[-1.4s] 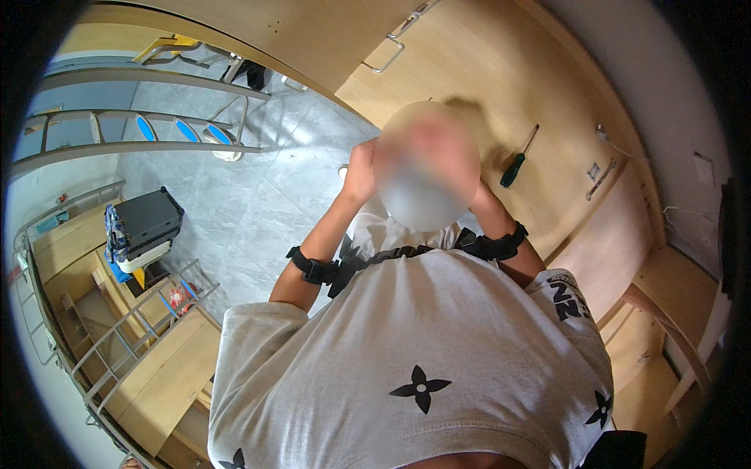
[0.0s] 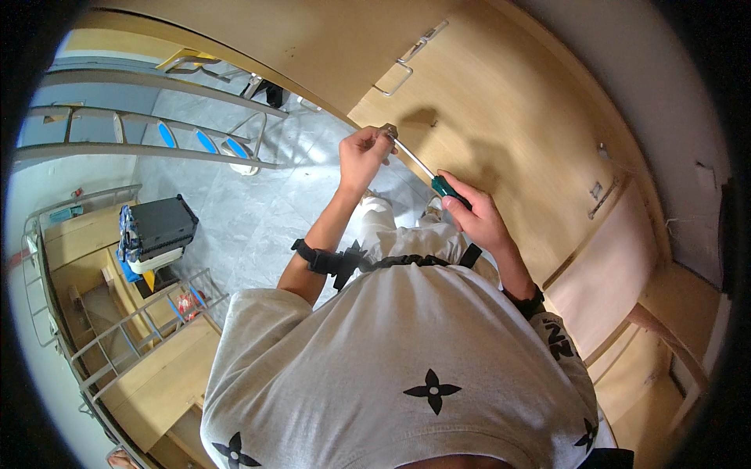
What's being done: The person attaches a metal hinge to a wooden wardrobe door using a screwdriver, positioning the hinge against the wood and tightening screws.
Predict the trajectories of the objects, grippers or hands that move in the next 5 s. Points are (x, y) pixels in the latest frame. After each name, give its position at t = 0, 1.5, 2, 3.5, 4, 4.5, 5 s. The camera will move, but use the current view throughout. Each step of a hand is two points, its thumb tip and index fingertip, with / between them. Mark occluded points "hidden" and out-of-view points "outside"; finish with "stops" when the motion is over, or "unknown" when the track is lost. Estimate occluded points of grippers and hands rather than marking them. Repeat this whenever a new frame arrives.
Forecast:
green-handled screwdriver: (434, 178) (363, 93) (363, 91) (379, 111) (373, 112) (365, 103) (362, 95)
metal hinge (hasp): (388, 131) (314, 58) (311, 55) (325, 76) (323, 76) (318, 63) (319, 58)
left hand: (387, 132)/(392, 140) (313, 70)/(307, 74) (311, 75)/(306, 73) (320, 76)/(327, 73) (318, 77)/(321, 78) (314, 73)/(311, 70) (315, 64)/(311, 65)
right hand: (446, 199)/(442, 177) (377, 116)/(371, 85) (378, 115)/(372, 84) (395, 134)/(388, 104) (391, 137)/(382, 106) (381, 130)/(372, 95) (377, 118)/(370, 86)

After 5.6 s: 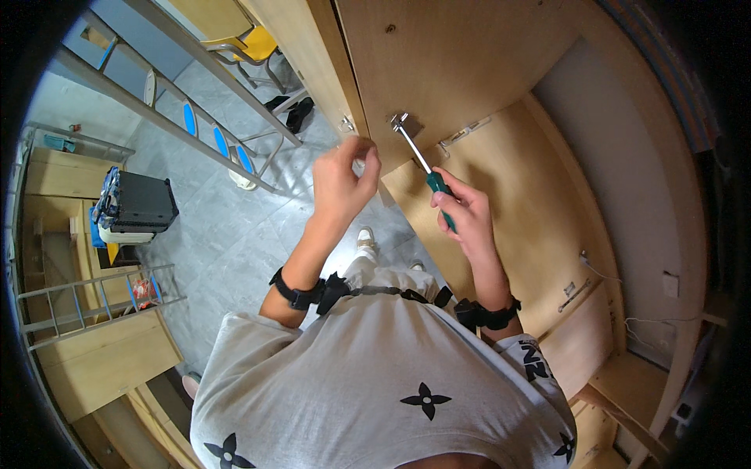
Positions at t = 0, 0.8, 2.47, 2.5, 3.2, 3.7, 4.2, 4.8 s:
green-handled screwdriver: (429, 174) (436, 172) (441, 164) stops
left hand: (372, 152)/(371, 143) (418, 138)/(428, 139) (416, 128)/(422, 126) (416, 128)/(422, 125) (423, 138)/(426, 133) (426, 141)/(427, 135) (423, 139)/(429, 131) (405, 167)/(404, 143)
right hand: (440, 197)/(436, 178) (450, 218)/(465, 196) (464, 206)/(479, 188) (469, 204)/(482, 190) (468, 203)/(473, 193) (467, 203)/(476, 189) (456, 206)/(469, 190) (480, 195)/(464, 208)

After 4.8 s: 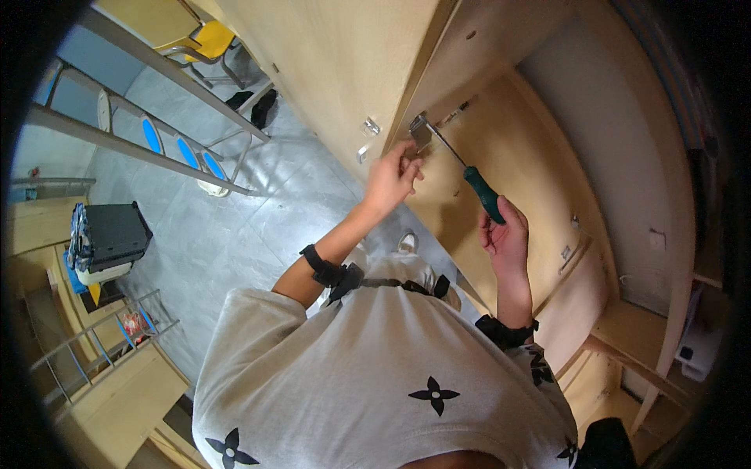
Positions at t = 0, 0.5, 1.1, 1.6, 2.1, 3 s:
metal hinge (hasp): (418, 124) (392, 137) (381, 134) stops
left hand: (423, 168)/(416, 141) (365, 144)/(363, 135) (344, 123)/(345, 120) (354, 113)/(346, 111) (359, 152)/(360, 157) (433, 128)/(439, 128)
right hand: (508, 194)/(494, 208) (501, 183)/(489, 194) (499, 183)/(487, 195) (501, 184)/(491, 197) (490, 191)/(483, 196) (485, 182)/(470, 182)

